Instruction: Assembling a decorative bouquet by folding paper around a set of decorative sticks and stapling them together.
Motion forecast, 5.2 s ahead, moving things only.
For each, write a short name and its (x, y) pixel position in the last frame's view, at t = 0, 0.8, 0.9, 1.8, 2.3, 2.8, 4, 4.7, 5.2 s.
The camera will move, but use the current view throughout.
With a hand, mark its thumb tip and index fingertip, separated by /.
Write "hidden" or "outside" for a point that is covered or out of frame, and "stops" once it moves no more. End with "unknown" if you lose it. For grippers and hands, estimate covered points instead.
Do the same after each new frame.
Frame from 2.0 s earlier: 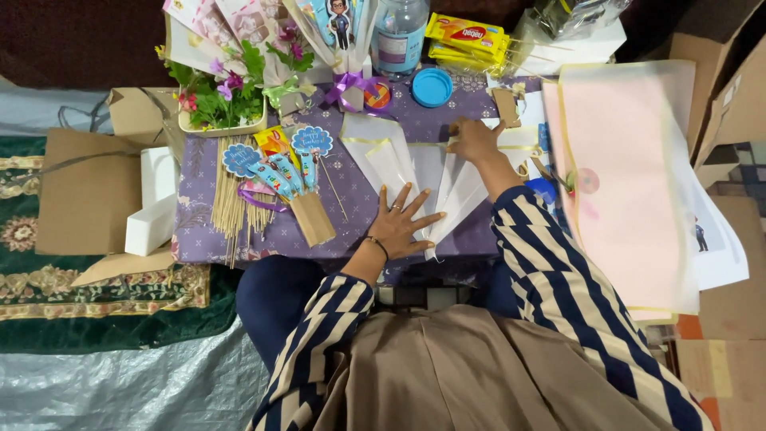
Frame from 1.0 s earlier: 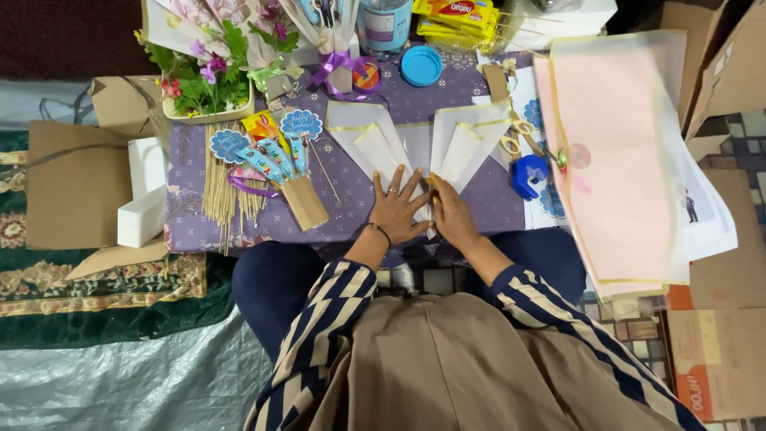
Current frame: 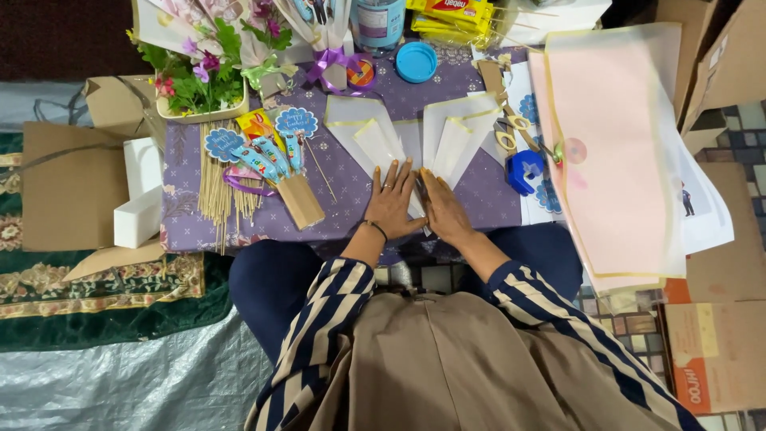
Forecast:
left hand: (426, 220)/(413, 173) (427, 221)/(409, 167) (421, 213)/(403, 162) (432, 215)/(418, 164) (431, 219)/(426, 187) (427, 218)/(430, 191) (429, 220)/(435, 193) stops
right hand: (431, 201)/(424, 169) (427, 207)/(413, 177) (426, 200)/(411, 175) (432, 203)/(430, 168) (442, 195)/(425, 159) (442, 192)/(440, 144) (449, 134)/(427, 91) (413, 162)/(402, 154) (401, 134)/(392, 126)

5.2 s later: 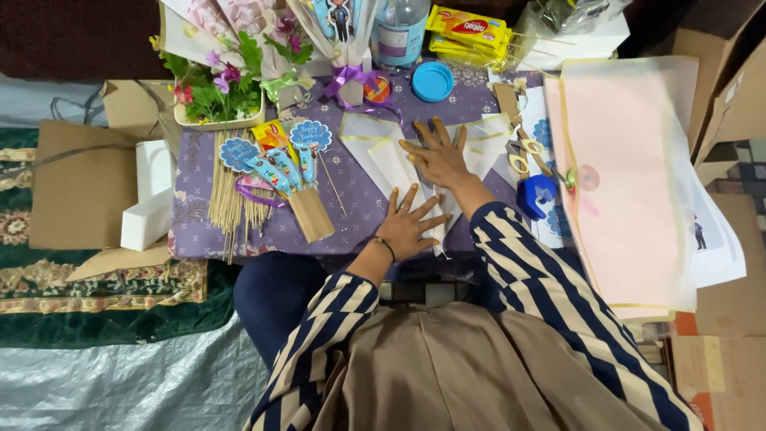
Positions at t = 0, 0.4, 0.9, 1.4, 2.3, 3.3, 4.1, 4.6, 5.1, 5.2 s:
right hand: (413, 156)/(404, 147) (408, 143)/(401, 130) (440, 198)/(435, 185) (487, 169)/(487, 152) (540, 190)/(540, 193) (542, 194)/(543, 185) (546, 184)/(548, 181) (492, 197)/(499, 182) (440, 217)/(441, 204) (436, 218)/(437, 208)

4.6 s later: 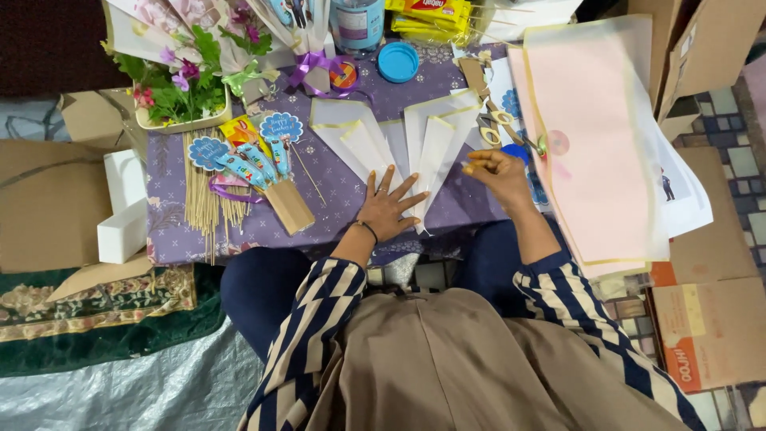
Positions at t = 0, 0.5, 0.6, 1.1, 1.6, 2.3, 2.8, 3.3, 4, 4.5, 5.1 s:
left hand: (418, 220)/(425, 194) (417, 212)/(415, 196) (415, 209)/(413, 197) (409, 206)/(407, 201) (406, 206)/(404, 201) (407, 208)/(409, 197) (405, 207)/(411, 195) (415, 210)/(418, 196) (419, 211)/(416, 197) (420, 212)/(424, 196) (420, 213)/(425, 196)
right hand: (466, 171)/(471, 157) (418, 197)/(418, 184) (414, 199)/(414, 188) (417, 203)/(417, 195) (412, 203)/(412, 198) (415, 198)/(413, 196) (418, 194)/(417, 191) (422, 161)/(419, 159) (417, 197)/(416, 193) (423, 148)/(422, 149) (414, 141)/(415, 138)

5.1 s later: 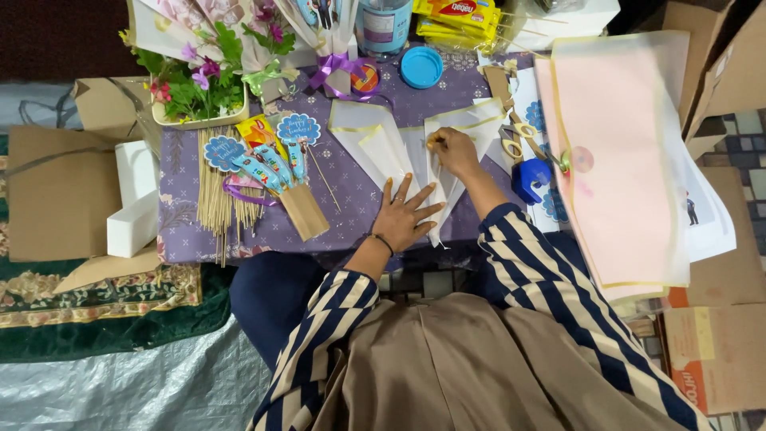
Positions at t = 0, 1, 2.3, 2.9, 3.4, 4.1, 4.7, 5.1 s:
right hand: (431, 149)/(432, 145) (429, 149)/(431, 145) (426, 134)/(436, 120) (422, 145)/(433, 122) (470, 135)/(475, 119) (540, 183)/(543, 182) (550, 164)/(554, 162) (438, 148)/(435, 147)

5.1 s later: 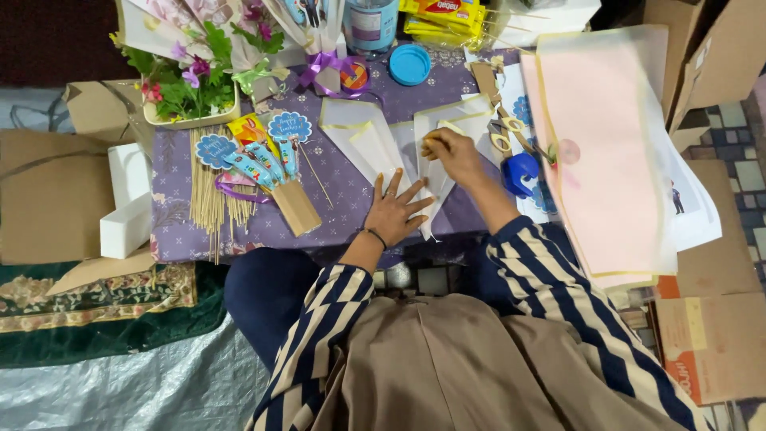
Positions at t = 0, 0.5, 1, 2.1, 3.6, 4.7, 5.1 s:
right hand: (427, 141)/(424, 140) (396, 130)/(390, 128) (396, 134)/(389, 127) (401, 143)/(395, 122) (391, 142)/(391, 132) (393, 155)/(390, 137) (394, 157)/(392, 138)

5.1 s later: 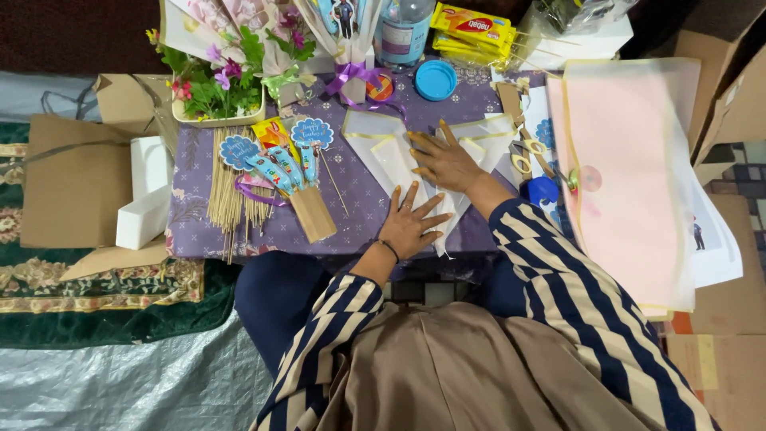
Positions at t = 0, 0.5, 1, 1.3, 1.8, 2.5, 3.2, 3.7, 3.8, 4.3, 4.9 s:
blue tape dispenser: (540, 194) (540, 194) (540, 194) (540, 194) (538, 194) (535, 194) (447, 228) (440, 228) (439, 228) (443, 227) (447, 225)
right hand: (413, 171)/(412, 151) (414, 179)/(410, 159) (541, 192)/(545, 173) (569, 203)/(564, 197) (553, 203)/(547, 209) (528, 216)/(537, 207) (473, 233)/(461, 223) (462, 221)/(465, 221) (460, 223)/(464, 223) (467, 224)/(468, 222) (478, 223)/(476, 215)

